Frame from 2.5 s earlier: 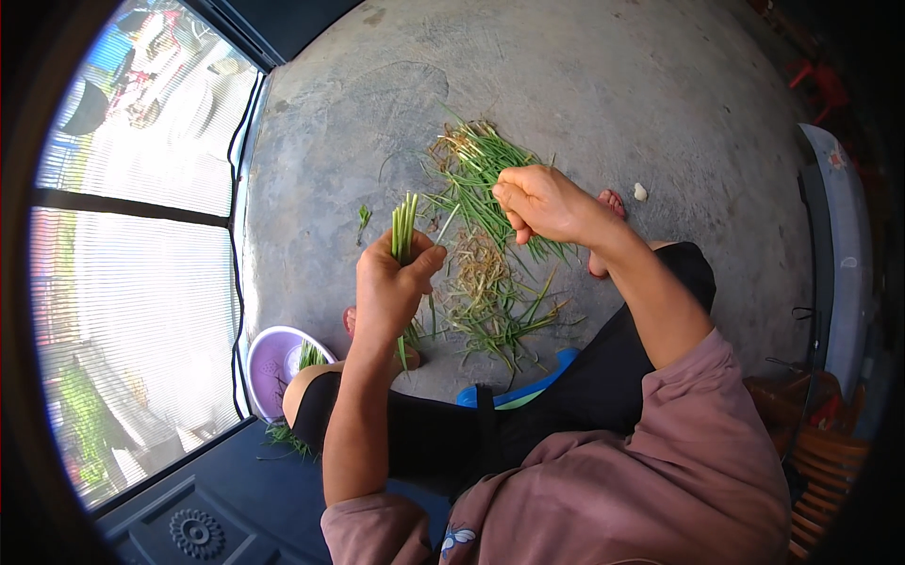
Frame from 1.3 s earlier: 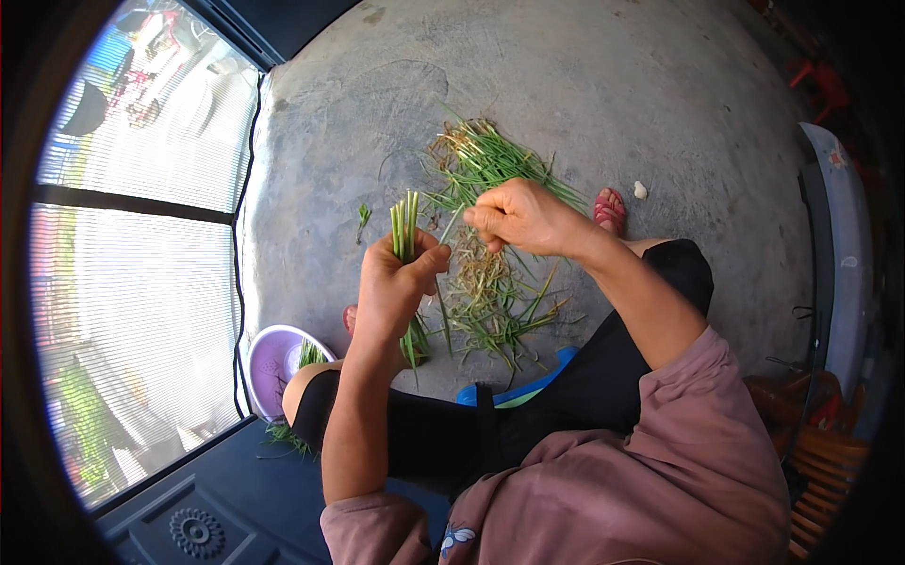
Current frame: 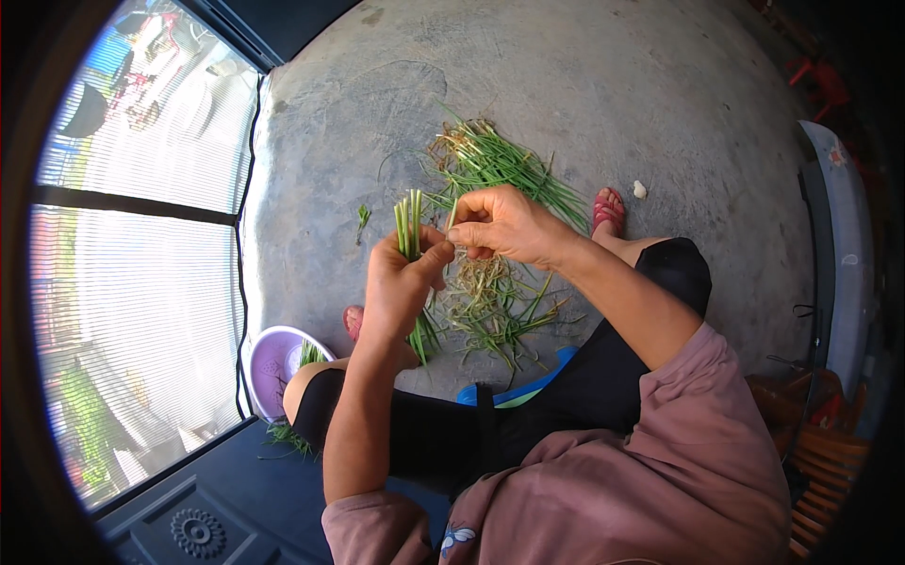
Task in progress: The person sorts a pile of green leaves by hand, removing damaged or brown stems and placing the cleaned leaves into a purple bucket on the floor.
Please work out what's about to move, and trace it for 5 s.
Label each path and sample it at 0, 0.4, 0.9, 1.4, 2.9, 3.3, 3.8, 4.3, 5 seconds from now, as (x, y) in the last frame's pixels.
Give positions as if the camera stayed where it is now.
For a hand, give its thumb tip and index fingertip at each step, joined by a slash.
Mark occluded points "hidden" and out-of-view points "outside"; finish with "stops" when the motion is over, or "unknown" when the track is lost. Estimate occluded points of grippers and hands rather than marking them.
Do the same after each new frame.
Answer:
bunch of trimmed green chives: (410, 246) (400, 246) (397, 261) (336, 266) (264, 245) (278, 251) (367, 221) (388, 220) (394, 242)
single green chive stalk: (444, 246) (431, 242) (436, 246) (400, 233) hidden hidden hidden hidden hidden
single green chive stalk: hidden hidden hidden hidden hidden hidden (454, 160) (431, 223) (447, 242)
left hand: (450, 246)/(446, 251) (434, 244)/(432, 248) (415, 224)/(419, 221) (302, 210)/(314, 196) (263, 218)/(289, 202) (273, 206)/(296, 194) (401, 191)/(401, 193) (427, 198)/(423, 206) (431, 227)/(435, 230)
right hand: (451, 227)/(460, 240) (472, 207)/(481, 228) (445, 250)/(441, 268) (448, 243)/(453, 266) (480, 217)/(478, 203) (483, 179)/(485, 177) (476, 151)/(467, 156) (462, 223)/(455, 228) (455, 215)/(458, 210)

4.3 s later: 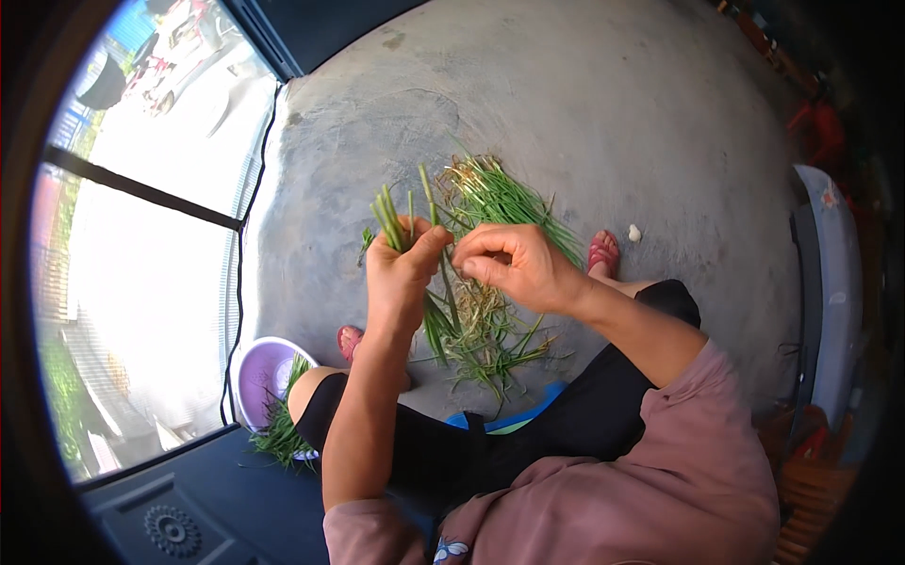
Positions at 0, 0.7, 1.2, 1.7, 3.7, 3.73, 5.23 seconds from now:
bunch of trimmed green chives: (402, 247) (406, 268) (398, 276) (415, 281) (403, 294) (402, 293) (268, 295)
single green chive stalk: (443, 254) (455, 274) (445, 270) (461, 274) (432, 270) (432, 269) hidden
left hand: (441, 230)/(436, 237) (443, 258)/(445, 261) (434, 264)/(438, 267) (446, 266)/(450, 271) (399, 236)/(415, 231) (394, 235)/(410, 230) (219, 239)/(237, 218)
right hand: (472, 257)/(465, 261) (465, 249)/(468, 244) (509, 200)/(514, 199) (465, 246)/(458, 250) (440, 274)/(441, 299) (439, 272)/(440, 298) (523, 303)/(527, 308)

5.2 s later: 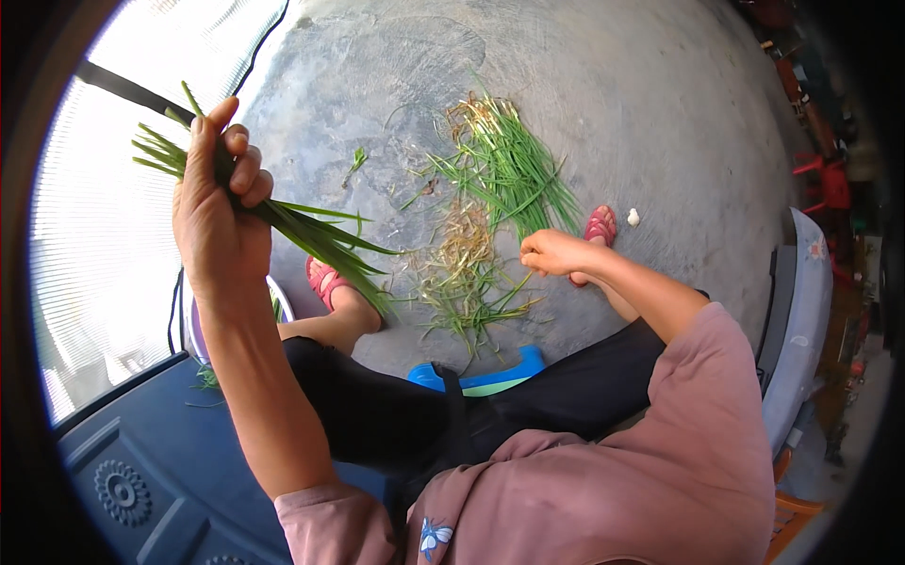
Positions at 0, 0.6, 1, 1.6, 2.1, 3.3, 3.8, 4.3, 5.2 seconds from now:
bunch of trimmed green chives: (254, 202) (303, 149) (304, 147) (425, 173) (470, 207) (451, 232) (466, 229) stops
single green chive stalk: hidden hidden hidden (501, 168) (515, 210) (495, 222) (508, 224) stops
left hand: (205, 118)/(235, 96) (309, 111)/(348, 108) (329, 105)/(366, 111) (474, 167)/(466, 175) (520, 213)/(511, 215) (494, 218)/(492, 210) (513, 226)/(509, 228) (511, 220)/(508, 231) (505, 222)/(509, 238)
right hand: (526, 259)/(527, 265) (483, 185)/(482, 175) (485, 178)/(483, 173) (512, 150)/(510, 139) (533, 187)/(528, 164) (528, 218)/(516, 203) (518, 206)/(516, 214) (521, 210)/(515, 216) (521, 215)/(511, 223)

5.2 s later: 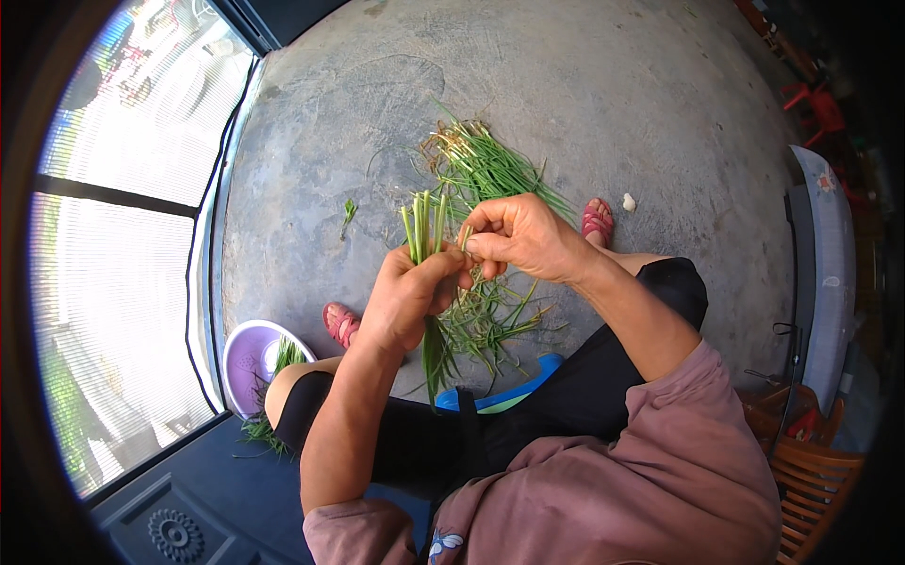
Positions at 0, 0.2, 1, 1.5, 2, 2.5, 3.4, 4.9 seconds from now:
bunch of trimmed green chives: (426, 268) (423, 268) (412, 282) (283, 270) (485, 531) (325, 462) (234, 393) hidden
left hand: (456, 251)/(464, 264) (453, 250)/(461, 261) (421, 223)/(433, 225) (211, 223)/(228, 199) outside unknown
right hand: (470, 240)/(466, 249) (475, 233)/(475, 238) (458, 244)/(455, 264) (479, 241)/(475, 239) (481, 212)/(480, 205) (476, 201)/(475, 194) (501, 178)/(497, 172) (503, 294)/(508, 284)

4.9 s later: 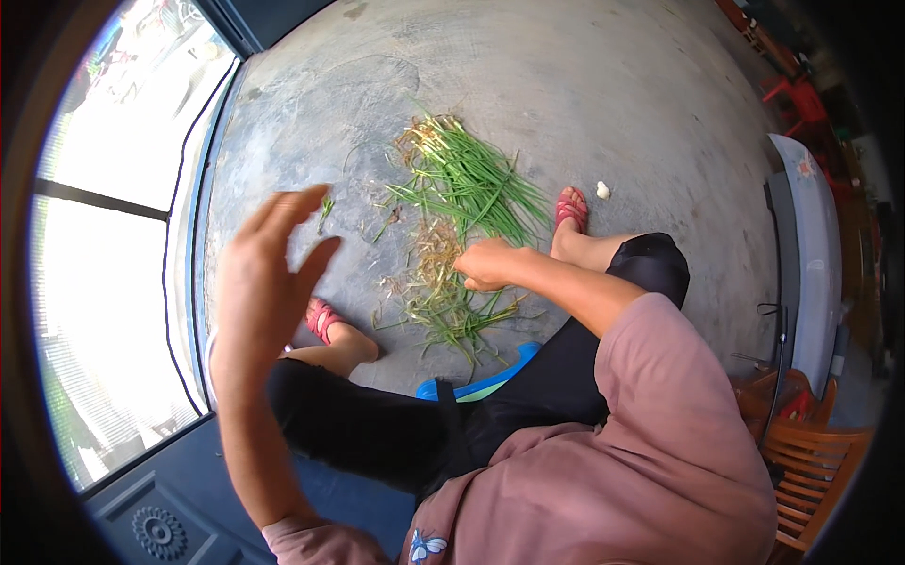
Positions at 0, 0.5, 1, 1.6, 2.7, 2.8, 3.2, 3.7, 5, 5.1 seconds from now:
single green chive stalk: hidden hidden hidden (400, 170) (398, 211) (402, 217) (405, 222) (394, 216) (405, 224) (408, 225)
left hand: (329, 241)/(324, 192) (393, 276)/(395, 229) (389, 282)/(390, 230) (368, 180)/(362, 170) (394, 203)/(411, 201) (398, 209)/(414, 208) (406, 215)/(409, 218) (393, 209)/(399, 220) (402, 224)/(404, 236) (405, 225)/(408, 236)
right hand: (474, 281)/(480, 272) (485, 226)/(492, 214) (486, 196)/(500, 190) (424, 194)/(410, 166) (430, 195)/(418, 183) (426, 201)/(414, 187) (426, 203)/(427, 209) (456, 155)/(454, 167) (421, 196)/(433, 214) (416, 205)/(425, 219)

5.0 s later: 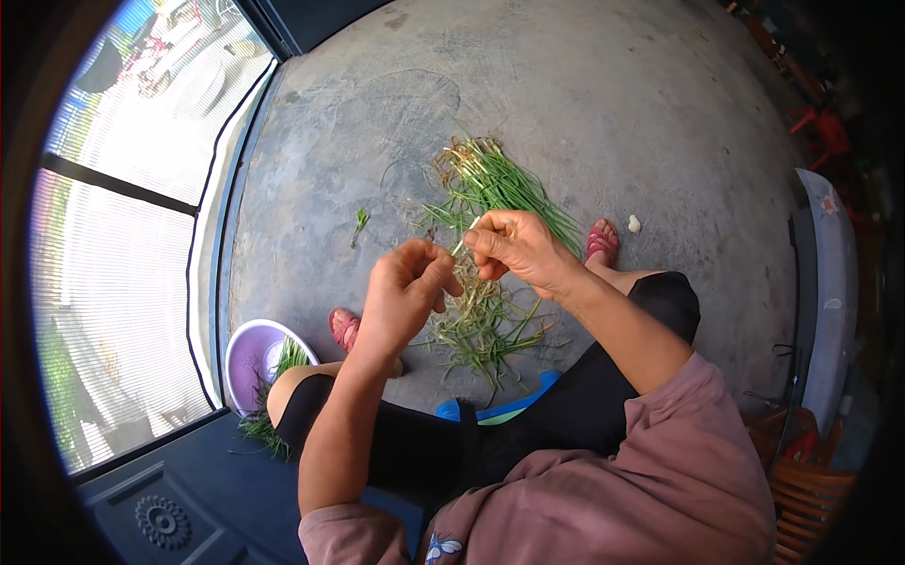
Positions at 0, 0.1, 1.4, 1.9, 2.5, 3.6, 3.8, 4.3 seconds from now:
single green chive stalk: (452, 254) (456, 256) (449, 255) (446, 253) (363, 244) (447, 253) stops
thin green chive stalk: hidden hidden hidden hidden (510, 232) (493, 220) (491, 219) (492, 237)
left hand: (450, 255)/(451, 266) (453, 256)/(454, 267) (445, 254)/(448, 264) (447, 251)/(448, 262) (381, 206)/(397, 213) (480, 257)/(479, 263) stops
right hand: (471, 229)/(480, 247) (465, 238)/(472, 251) (468, 244)/(470, 250) (470, 240)/(473, 253) (550, 157)/(529, 196) (539, 164)/(528, 178) (526, 177)/(516, 183) (511, 222)/(513, 219)

